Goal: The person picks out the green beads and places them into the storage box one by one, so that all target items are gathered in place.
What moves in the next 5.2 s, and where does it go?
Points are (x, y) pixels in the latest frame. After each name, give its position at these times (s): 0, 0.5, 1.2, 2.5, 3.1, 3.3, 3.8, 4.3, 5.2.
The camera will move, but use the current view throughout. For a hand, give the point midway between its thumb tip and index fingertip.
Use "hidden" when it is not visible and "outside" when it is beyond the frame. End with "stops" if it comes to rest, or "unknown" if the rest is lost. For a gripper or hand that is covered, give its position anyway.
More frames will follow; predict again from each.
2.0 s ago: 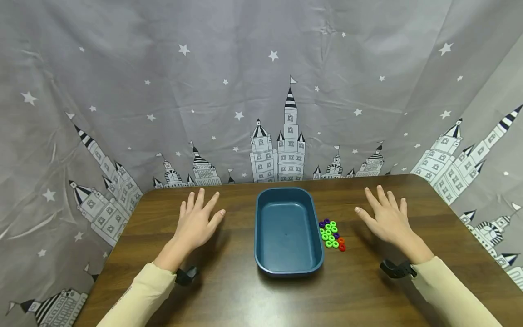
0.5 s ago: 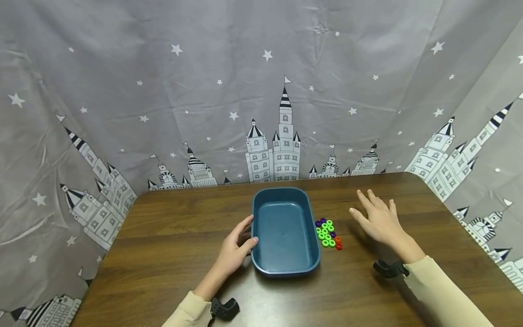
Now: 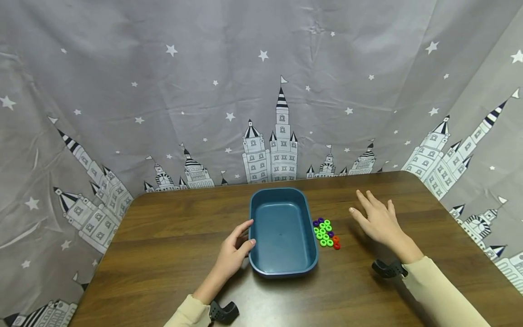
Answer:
right hand: (343, 199) (343, 200) (337, 203) (317, 221) (318, 222) (318, 222) (317, 222) (316, 222) (320, 219)

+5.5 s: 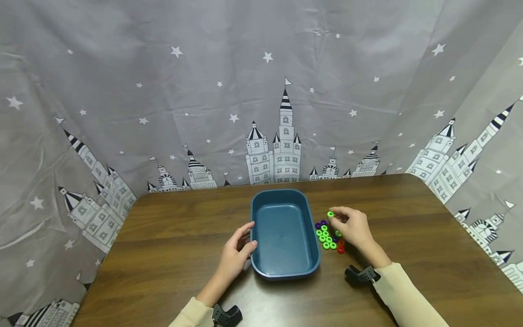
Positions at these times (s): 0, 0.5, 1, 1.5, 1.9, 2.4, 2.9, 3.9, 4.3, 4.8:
green ring bead: (330, 214) (317, 206) (297, 204) (280, 207) (273, 211) (273, 219) (273, 226) (274, 232) stops
right hand: (320, 214) (308, 205) (286, 204) (269, 206) (263, 210) (262, 219) (263, 227) (265, 229) (262, 225) (269, 215)

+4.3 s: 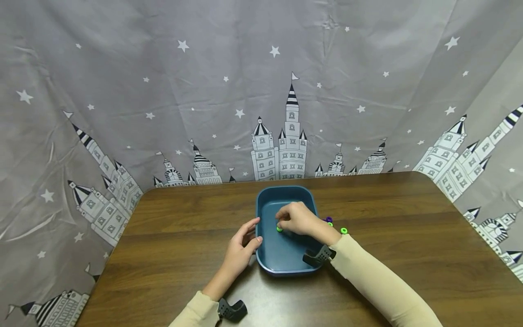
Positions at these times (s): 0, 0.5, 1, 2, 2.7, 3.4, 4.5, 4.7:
right hand: (267, 222) (274, 211) (305, 200) (332, 214) (331, 221) (333, 227) stops

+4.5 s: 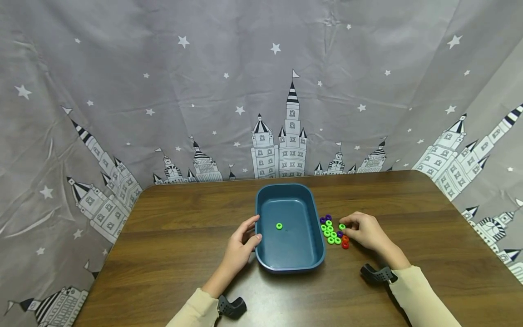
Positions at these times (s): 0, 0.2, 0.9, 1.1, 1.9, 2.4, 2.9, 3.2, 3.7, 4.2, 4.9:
green ring bead: (342, 227) (342, 227) (341, 226) (342, 225) (337, 217) (333, 214) (323, 212) (315, 213) (298, 217) (284, 226) (278, 243)
right hand: (332, 226) (331, 226) (331, 226) (331, 225) (326, 217) (322, 215) (312, 212) (304, 213) (287, 218) (273, 226) (267, 244)

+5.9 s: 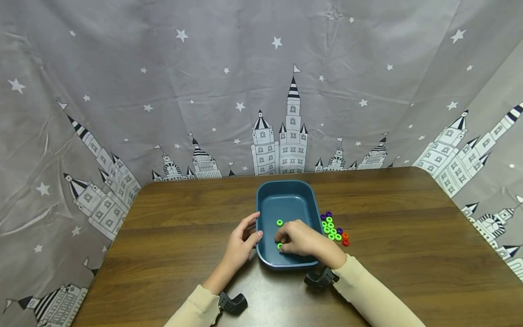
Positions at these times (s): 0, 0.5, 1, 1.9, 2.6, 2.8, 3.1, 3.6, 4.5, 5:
right hand: (269, 245) (264, 235) (290, 212) (322, 214) (318, 217) stops

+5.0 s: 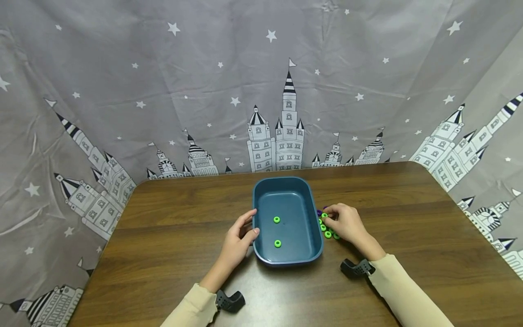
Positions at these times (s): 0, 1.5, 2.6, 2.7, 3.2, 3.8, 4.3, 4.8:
green ring bead: (324, 215) (299, 204) (275, 222) (276, 223) (276, 227) (278, 230) stops
right hand: (315, 216) (289, 204) (264, 222) (264, 223) (265, 227) (267, 231) stops

